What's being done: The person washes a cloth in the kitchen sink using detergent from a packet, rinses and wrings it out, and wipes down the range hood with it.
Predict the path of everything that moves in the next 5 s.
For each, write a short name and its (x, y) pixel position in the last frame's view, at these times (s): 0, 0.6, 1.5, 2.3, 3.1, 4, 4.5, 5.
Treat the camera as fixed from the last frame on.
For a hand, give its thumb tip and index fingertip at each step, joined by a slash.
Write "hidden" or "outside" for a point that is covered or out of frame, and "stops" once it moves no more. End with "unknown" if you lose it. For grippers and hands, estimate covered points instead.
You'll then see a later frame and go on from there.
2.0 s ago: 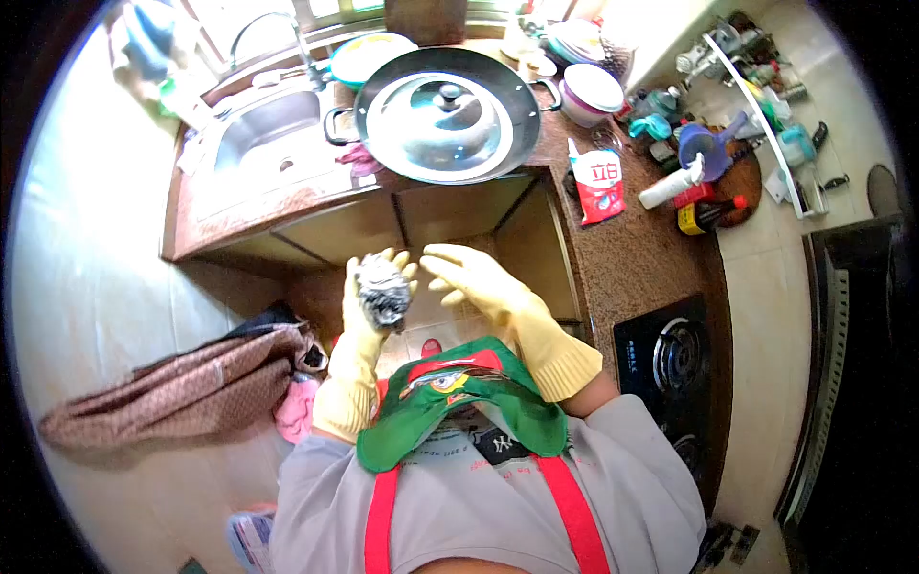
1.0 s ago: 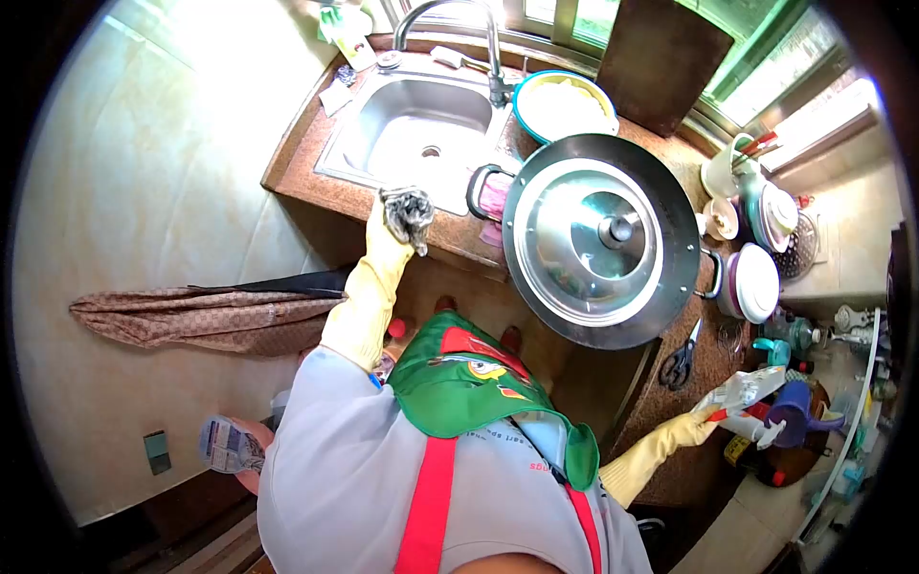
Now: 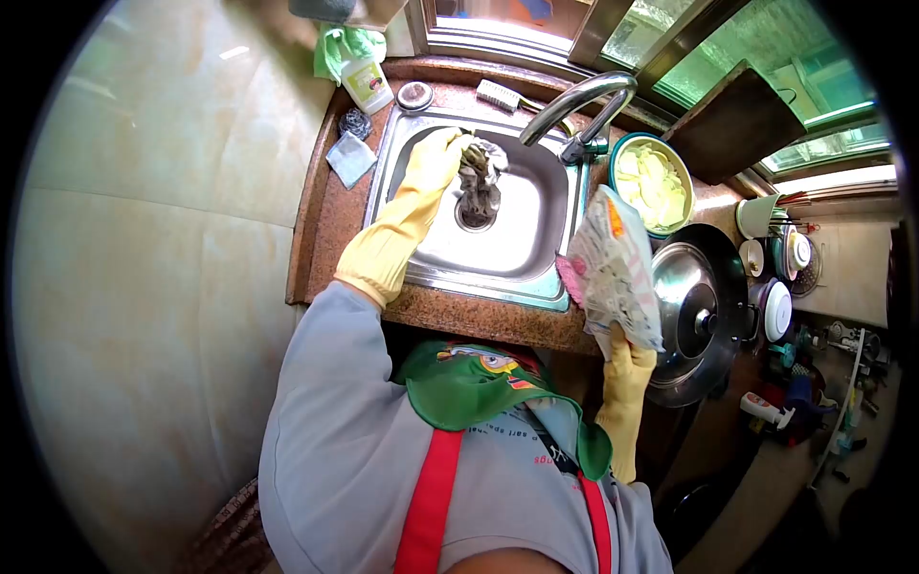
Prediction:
grey cloth: (480, 172) (467, 167) (467, 167) (454, 192) (452, 164) (473, 183) (500, 171) (506, 180)
red and white detergent packet: (616, 268) (473, 227) (437, 219) (407, 235) (436, 213) (547, 265) (556, 262) (573, 257)
chrome gooseneck faucet: (592, 95) (592, 95) (597, 120) (589, 95) stops
left hand: (470, 142)/(473, 142) (455, 216)/(454, 203) (408, 208)/(413, 208) (372, 235)/(372, 225) (409, 219)/(415, 218) (489, 199)/(497, 204) (482, 156)/(489, 152) (497, 137)/(500, 138)
right hand: (612, 333)/(617, 308) (504, 267)/(503, 242) (600, 106)/(610, 108) (492, 179)/(477, 176) (494, 228)/(478, 212) (562, 307)/(562, 294) (563, 307)/(564, 290) (574, 307)/(577, 288)

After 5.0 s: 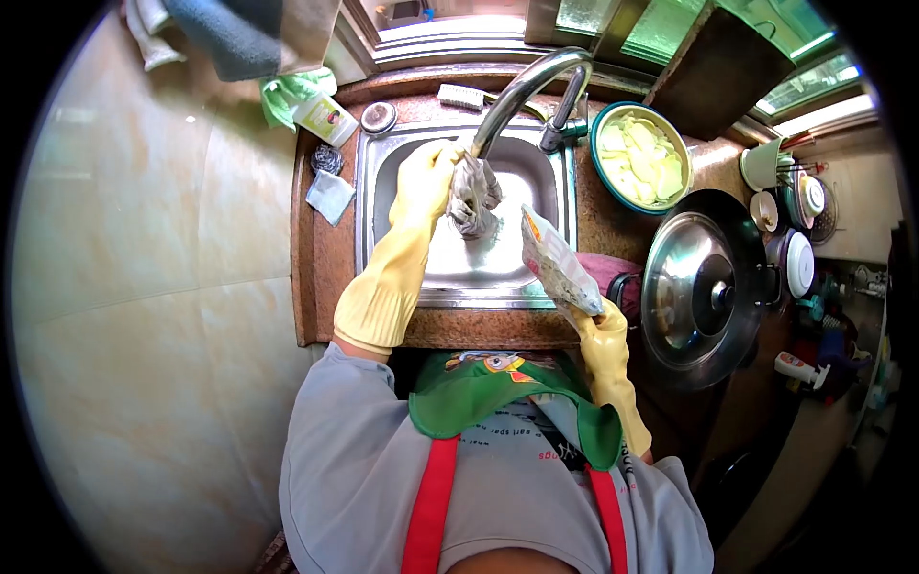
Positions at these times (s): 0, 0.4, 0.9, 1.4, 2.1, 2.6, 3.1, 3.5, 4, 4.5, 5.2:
grey cloth: (472, 195) (449, 150) (475, 204) (475, 211) (466, 195) (467, 193) (504, 199) (523, 195) (487, 204) (471, 200) (410, 215)
red and white detergent packet: (559, 264) (563, 262) (563, 261) (561, 266) (554, 265) (548, 257) (562, 259) (570, 259) (568, 259) (542, 254) (487, 222)
left hand: (455, 150)/(461, 149) (414, 113)/(426, 107) (423, 190)/(438, 193) (481, 209)/(476, 202) (467, 218)/(472, 204) (453, 174)/(458, 183) (464, 175)/(478, 193) (447, 174)/(463, 177) (487, 232)/(485, 214) (481, 225)/(479, 218) (453, 216)/(459, 201)
right hand: (573, 309)/(575, 288) (578, 307)/(579, 286) (580, 306)/(580, 287) (574, 309)/(575, 289) (569, 309)/(571, 290) (569, 301)/(568, 282) (579, 302)/(578, 287) (584, 304)/(584, 287) (580, 305)/(579, 287) (557, 297)/(557, 277) (506, 259)/(503, 247)

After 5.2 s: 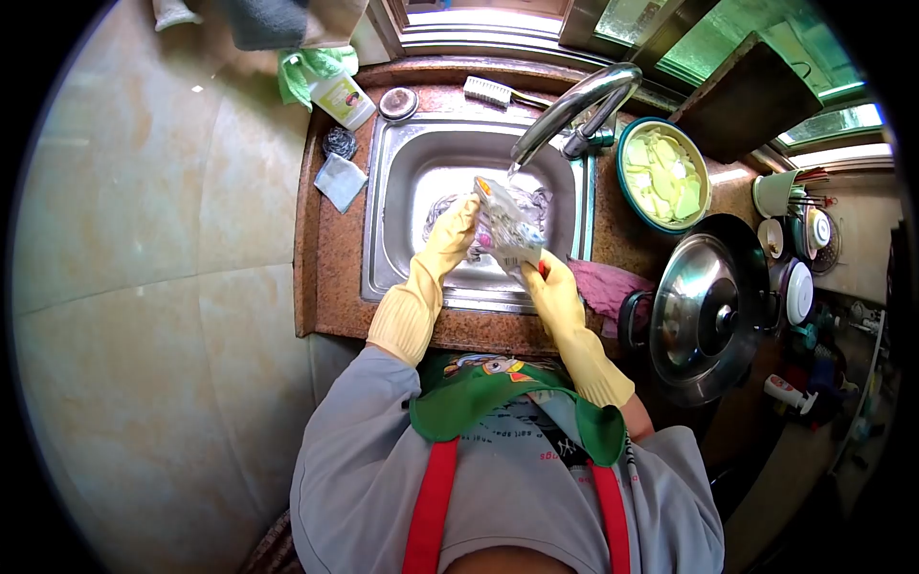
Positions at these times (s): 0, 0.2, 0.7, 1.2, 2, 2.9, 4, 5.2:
red and white detergent packet: (507, 225) (505, 209) (489, 217) (468, 226) (454, 201) (531, 189) (513, 211) (507, 233)
left hand: (471, 215)/(478, 199) (466, 204)/(475, 181) (460, 208)/(464, 194) (434, 212)/(437, 206) (404, 204)/(411, 199) (375, 236)/(391, 219) (409, 217)/(421, 220) (468, 236)/(464, 226)
right hand: (525, 266)/(522, 253) (525, 246)/(524, 231) (517, 254)/(520, 233) (617, 103)/(621, 95) (502, 253)/(512, 228) (541, 229)/(525, 215) (527, 227)/(532, 201) (527, 220)/(530, 221)

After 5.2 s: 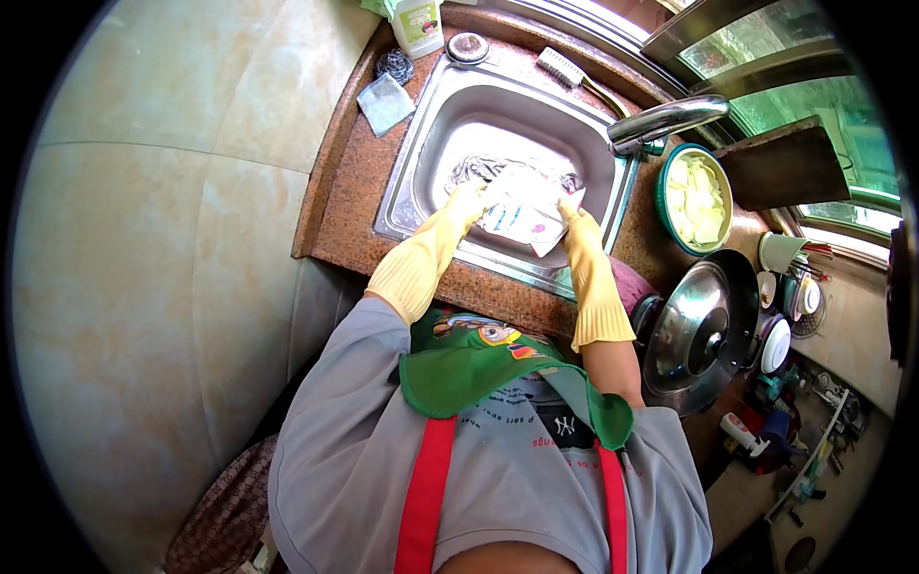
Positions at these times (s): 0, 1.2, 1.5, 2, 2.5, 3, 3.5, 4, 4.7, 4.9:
grey cloth: (477, 172) (504, 191) (528, 189) (526, 191) (543, 185) (527, 177) (506, 184) (511, 179) (533, 175) (526, 173)
red and white detergent packet: (527, 207) (441, 154) (475, 153) (475, 153) (475, 153) (475, 153) (475, 153) (475, 153) (477, 150) (476, 165)
left hand: (501, 197)/(497, 186) (468, 184)/(455, 154) (496, 217)/(486, 200) (504, 214)/(488, 208) (535, 190)/(542, 196) (487, 160)/(485, 173) (502, 165)/(527, 178) (514, 169)/(524, 183) (506, 181)/(514, 146) (485, 195)/(491, 165)
right hand: (562, 198)/(560, 201) (532, 185)/(533, 188) (557, 197)/(559, 191) (558, 189)/(560, 179) (533, 223)/(555, 172) (537, 194)/(540, 192) (512, 194)/(520, 191) (523, 182)/(521, 189) (531, 190)/(556, 172) (549, 178)/(559, 171)

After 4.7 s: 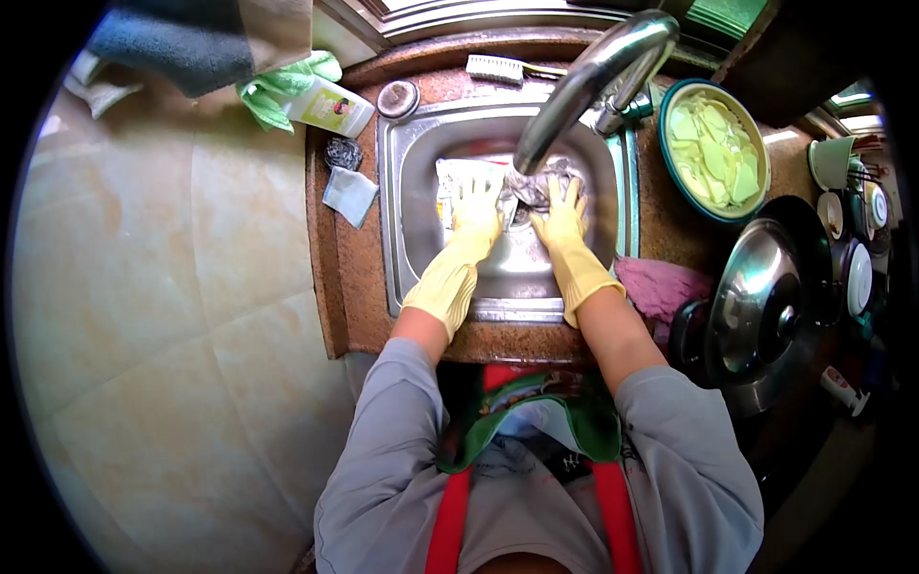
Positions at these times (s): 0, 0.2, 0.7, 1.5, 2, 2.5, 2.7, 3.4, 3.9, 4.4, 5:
grey cloth: (537, 188) (531, 188) (466, 146) (431, 230) (439, 236) (536, 271) (524, 265) (534, 257) stops
red and white detergent packet: (467, 189) (476, 202) (506, 226) (465, 246) (465, 246) (542, 215) (544, 219) (483, 191) (518, 223) (518, 262) (533, 261)
left hand: (503, 214)/(496, 174) (493, 233)/(488, 198) (494, 276)/(488, 258) (369, 288)/(366, 277) (382, 264)/(376, 252) (530, 229)/(502, 200) (528, 230)/(514, 217) (470, 220)/(468, 210) (491, 251)/(488, 249) (500, 255)/(495, 244) (502, 251)/(505, 243)
right hand: (536, 210)/(555, 178) (551, 188)/(560, 174) (424, 137)/(454, 124) (401, 281)/(406, 275) (426, 307)/(434, 298) (531, 305)/(539, 299) (490, 307)/(497, 296) (522, 173)/(521, 168) (561, 210)/(551, 194) (554, 229)/(554, 206) (565, 218)/(560, 207)

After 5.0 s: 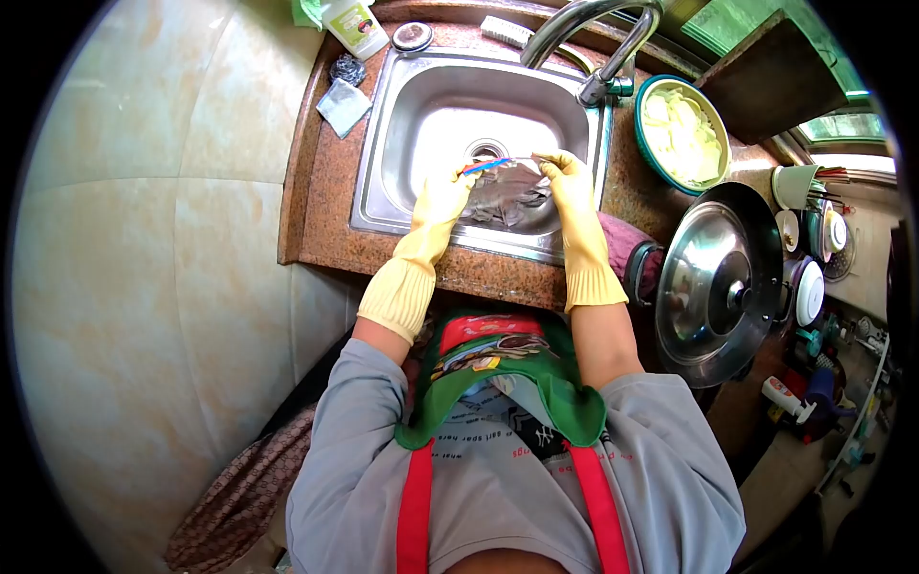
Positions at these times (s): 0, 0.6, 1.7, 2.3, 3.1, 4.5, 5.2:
red and white detergent packet: (504, 184) (490, 158) (472, 133) (501, 115) (498, 130) (488, 138) (490, 146)
chrome gooseneck faucet: (595, 14) (595, 14) (595, 14) (602, 45) (611, 67) (591, 39) (591, 39)
left hand: (476, 173)/(480, 169) (432, 158)/(440, 158) (446, 138)/(449, 131) (487, 114)/(483, 111) (479, 129)/(477, 126) (457, 138)/(453, 141) (460, 147)/(458, 151)
right hand: (538, 161)/(535, 151) (530, 160)/(524, 162) (509, 148)/(513, 139) (619, 69)/(609, 68) (622, 80)/(627, 78) (518, 157)/(514, 147) (522, 167)/(514, 171)

